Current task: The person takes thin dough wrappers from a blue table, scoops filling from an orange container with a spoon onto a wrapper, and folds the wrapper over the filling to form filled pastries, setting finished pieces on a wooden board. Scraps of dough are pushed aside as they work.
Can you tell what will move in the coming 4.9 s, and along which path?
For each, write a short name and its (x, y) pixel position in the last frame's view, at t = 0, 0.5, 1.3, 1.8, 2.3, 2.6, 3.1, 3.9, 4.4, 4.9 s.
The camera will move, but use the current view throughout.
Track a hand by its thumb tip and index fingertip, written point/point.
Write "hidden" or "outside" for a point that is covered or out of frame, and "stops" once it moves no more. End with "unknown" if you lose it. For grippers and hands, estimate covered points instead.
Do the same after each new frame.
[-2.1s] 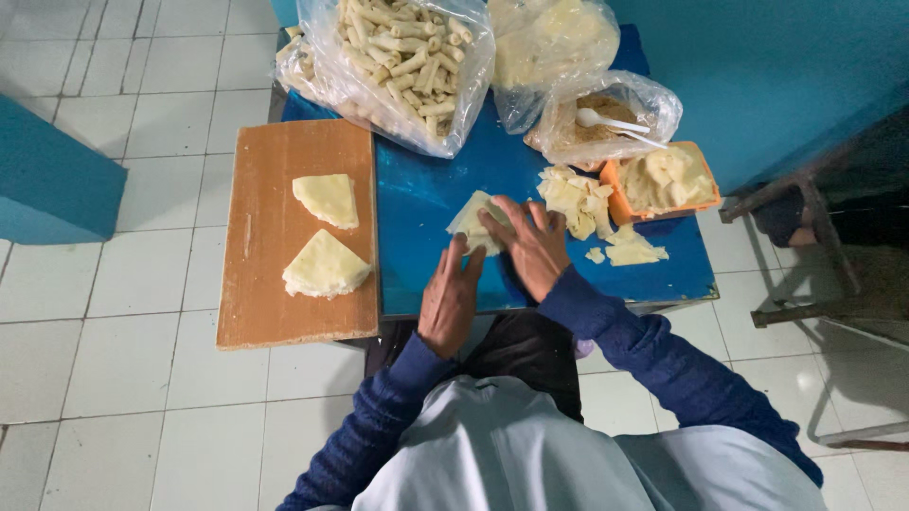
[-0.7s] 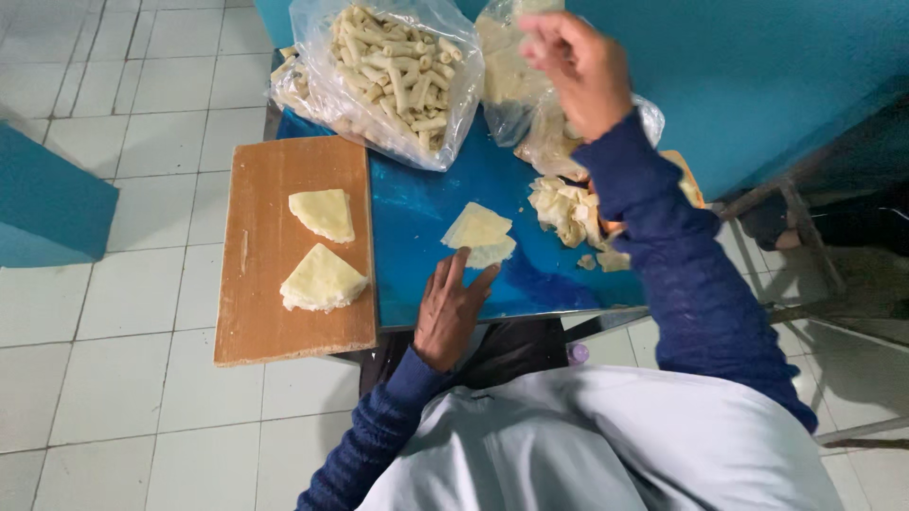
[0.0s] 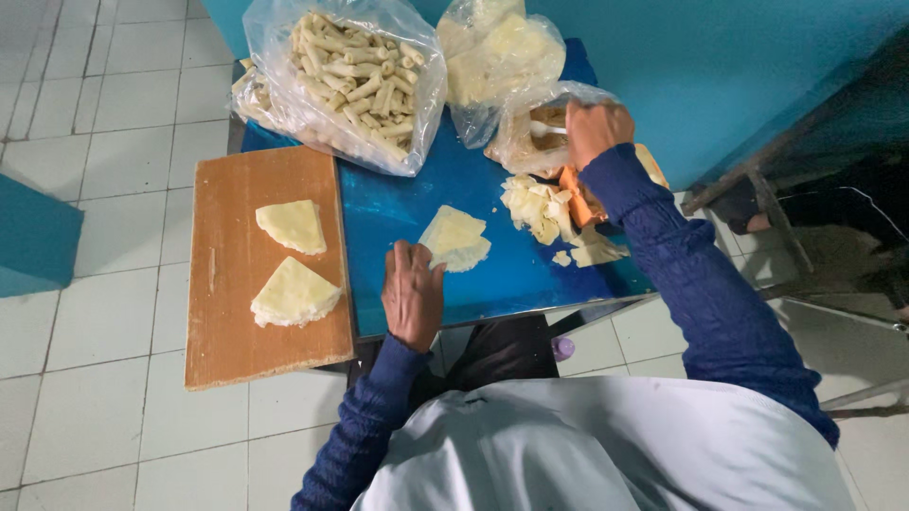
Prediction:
white plastic spoon: (550, 129) (554, 136) (562, 148) (562, 148) (551, 143) (552, 124) (549, 126) (543, 190) (473, 244) (476, 248)
pale yellow dough wrapper: (463, 254) (463, 254) (471, 271) (454, 249) (459, 243) stops
left hand: (443, 267)/(427, 256) (517, 212)/(517, 205) (456, 271)/(441, 260) (445, 258)/(426, 239) (442, 250)/(441, 254) (445, 258)/(438, 247) (445, 261)/(426, 257) stops
right hand: (576, 113)/(577, 116) (560, 162)/(553, 156) (485, 262)/(488, 252) (467, 247)/(473, 240) (564, 142)/(569, 137) (580, 124)/(579, 119) (556, 115)/(555, 122) (561, 192)/(560, 185) (507, 247)/(497, 238) (521, 248)/(503, 238)

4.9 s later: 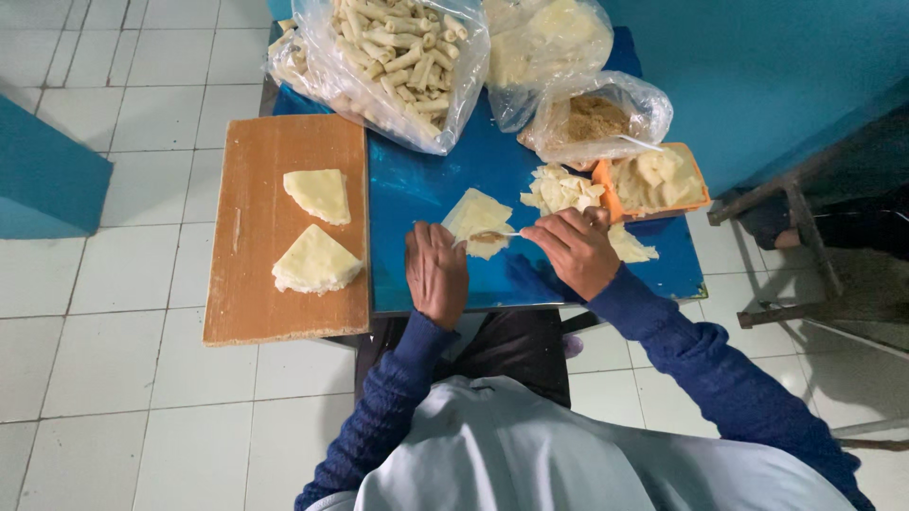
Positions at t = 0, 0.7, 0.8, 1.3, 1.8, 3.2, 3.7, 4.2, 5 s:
white plastic spoon: (500, 236) (615, 134) stops
pale yellow dough wrapper: (481, 229) (481, 229) (483, 229) (483, 229) (483, 233) (485, 258) (483, 268) (478, 263) (471, 259)
left hand: (463, 246)/(446, 239) (462, 246)/(454, 235) (461, 246)/(453, 235) (467, 238)/(459, 225) (487, 263)/(476, 230) (477, 276)/(475, 273) (471, 267)/(472, 269) (472, 273)/(465, 268) (464, 275)/(467, 254)
right hand: (546, 239)/(528, 228) (510, 231)/(515, 224) (512, 229)/(519, 227) (505, 229)/(501, 224) (506, 242)/(502, 236) (495, 286)/(489, 274) (489, 284)/(487, 270) (494, 270)/(490, 256) (501, 271)/(482, 254)

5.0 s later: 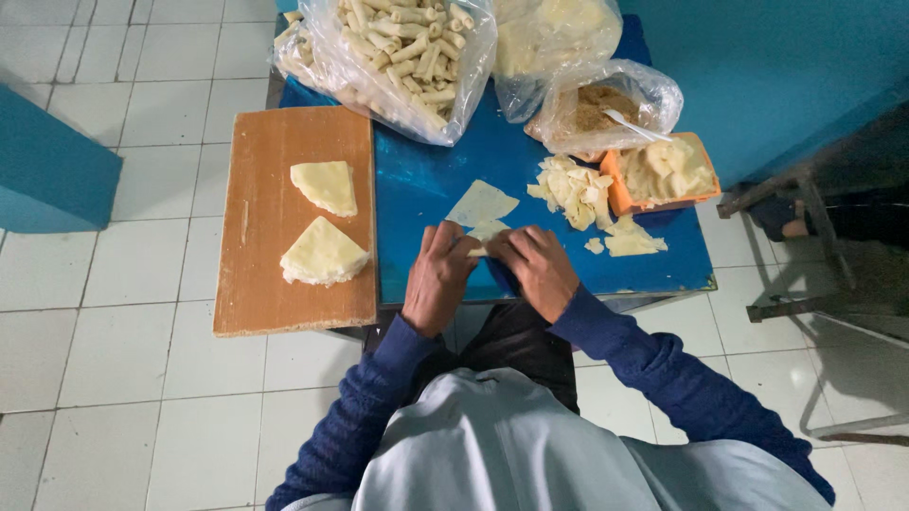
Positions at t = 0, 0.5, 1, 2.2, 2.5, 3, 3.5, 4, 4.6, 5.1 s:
white plastic spoon: (626, 122) (626, 122) (626, 122) (610, 114) (606, 112) (523, 217) (491, 262) (608, 137) (606, 112) (606, 112)
pale yellow dough wrapper: (479, 250) (472, 244) (460, 102) hidden hidden hidden hidden hidden hidden hidden
small thin dough wrapper: (490, 229) (490, 229) (490, 229) (479, 253) stops
left hand: (471, 266)/(474, 245) (462, 246)/(458, 229) (459, 244)/(455, 243) (460, 271)/(444, 241) (454, 261)/(444, 241) (457, 264)/(443, 241) (463, 263)/(452, 242) (465, 263)/(459, 240) (475, 279)/(465, 249) (475, 273)/(470, 252)
right hand: (509, 262)/(489, 244) (497, 253)/(480, 234) (478, 108)/(469, 83) (602, 109)/(597, 117) (619, 109)/(613, 112) (539, 216)/(535, 211) (516, 273)/(502, 261) (623, 149)/(619, 139) (513, 249)/(510, 249) (496, 269)/(489, 246)

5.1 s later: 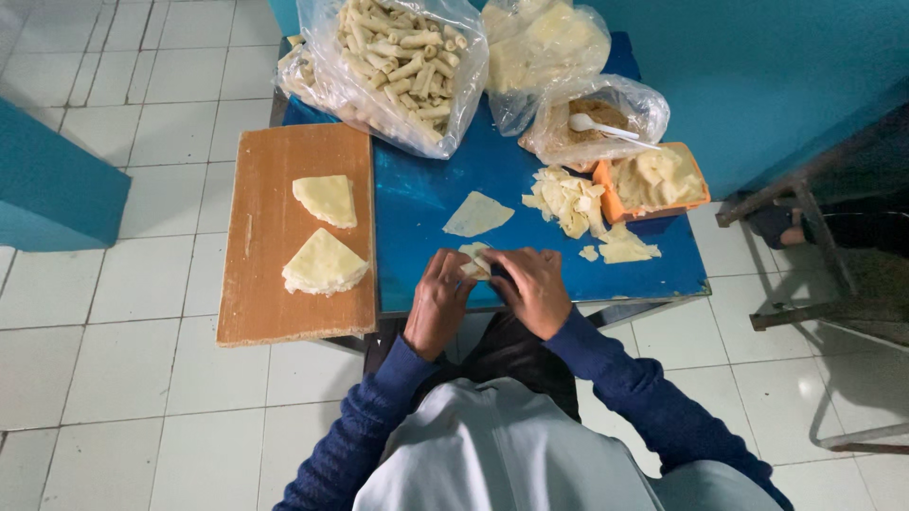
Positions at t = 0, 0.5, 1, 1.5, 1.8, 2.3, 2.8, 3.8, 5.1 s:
small thin dough wrapper: (476, 261) (475, 257) (475, 255) (476, 255) (473, 257) (475, 252) (470, 241) (479, 252) (498, 255)
left hand: (472, 281)/(468, 261) (472, 271)/(472, 267) (466, 265)/(476, 261) (470, 265)/(472, 264) (469, 269)/(473, 260) (465, 262)/(464, 251) (463, 243)/(463, 238) (472, 253)/(475, 245) (495, 260)/(494, 247)
right hand: (493, 277)/(486, 254) (488, 264)/(485, 260) (484, 270)/(482, 260) (479, 269)/(480, 262) (480, 259)/(479, 253) (486, 256)/(483, 248) (494, 253)/(480, 236) (499, 257)/(487, 255) (635, 223)/(636, 210)

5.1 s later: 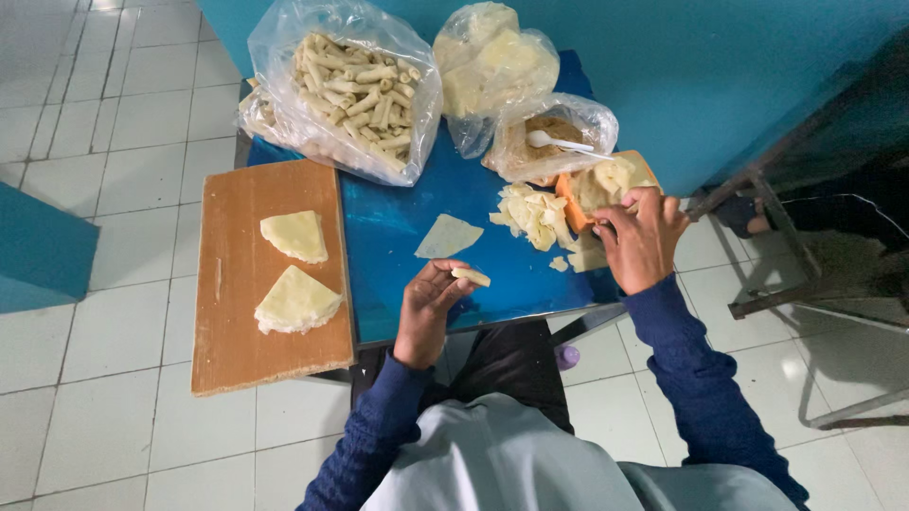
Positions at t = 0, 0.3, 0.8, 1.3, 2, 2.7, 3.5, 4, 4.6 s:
white plastic spoon: (554, 142) (554, 142) (554, 142) (554, 142) (554, 142) (549, 138) (554, 152) (541, 186) (469, 288)
thin triangular dough wrapper: (447, 237) (447, 237) (447, 237) (447, 237) (447, 237) (465, 281) (456, 284) stops
left hand: (468, 281)/(466, 268) (469, 282)/(467, 271) (466, 283)/(467, 272) (463, 286)/(461, 280) (429, 247)/(417, 240) (440, 269)/(437, 274) (432, 295)/(418, 278) (430, 296)/(416, 277) (434, 292)/(421, 270)
right hand: (598, 231)/(597, 219) (595, 226)/(595, 219) (507, 285)/(469, 269) (481, 298)/(470, 275) (526, 91)/(519, 87) (566, 130)/(565, 128) (567, 147)/(565, 144) (569, 185)/(568, 181) (515, 288)/(501, 284)

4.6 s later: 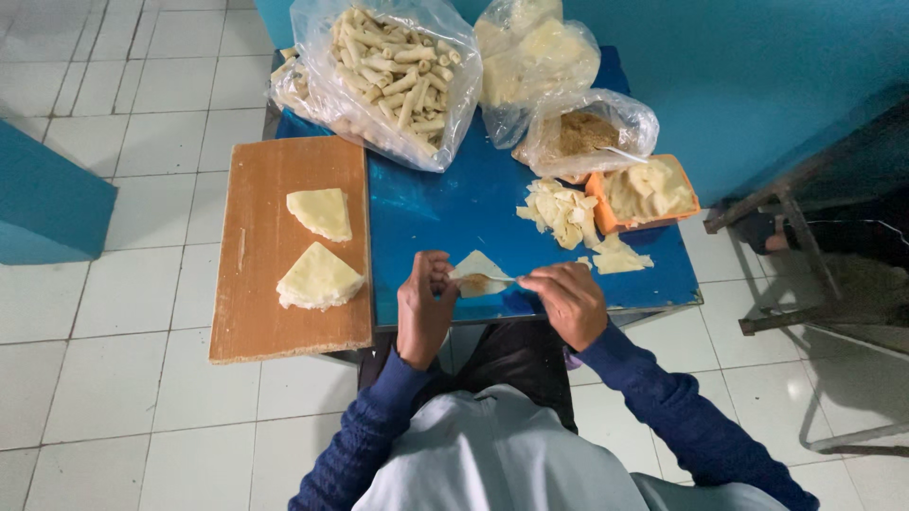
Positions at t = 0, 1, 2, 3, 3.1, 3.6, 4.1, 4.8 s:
white plastic spoon: (491, 281) (582, 134) stops
left hand: (455, 281)/(444, 258) (465, 282)/(460, 256) (479, 300)/(474, 272) (470, 266)/(471, 267) (468, 269)/(470, 267) (477, 280)/(473, 275) (474, 276)/(481, 277) (471, 267)/(467, 259)
right hand: (538, 285)/(525, 280) (543, 243)/(537, 228) (501, 280)/(501, 267) (493, 271)/(486, 263) (494, 276)/(482, 268) (485, 275)/(485, 270) (480, 275)/(487, 268) (495, 270)/(483, 252)

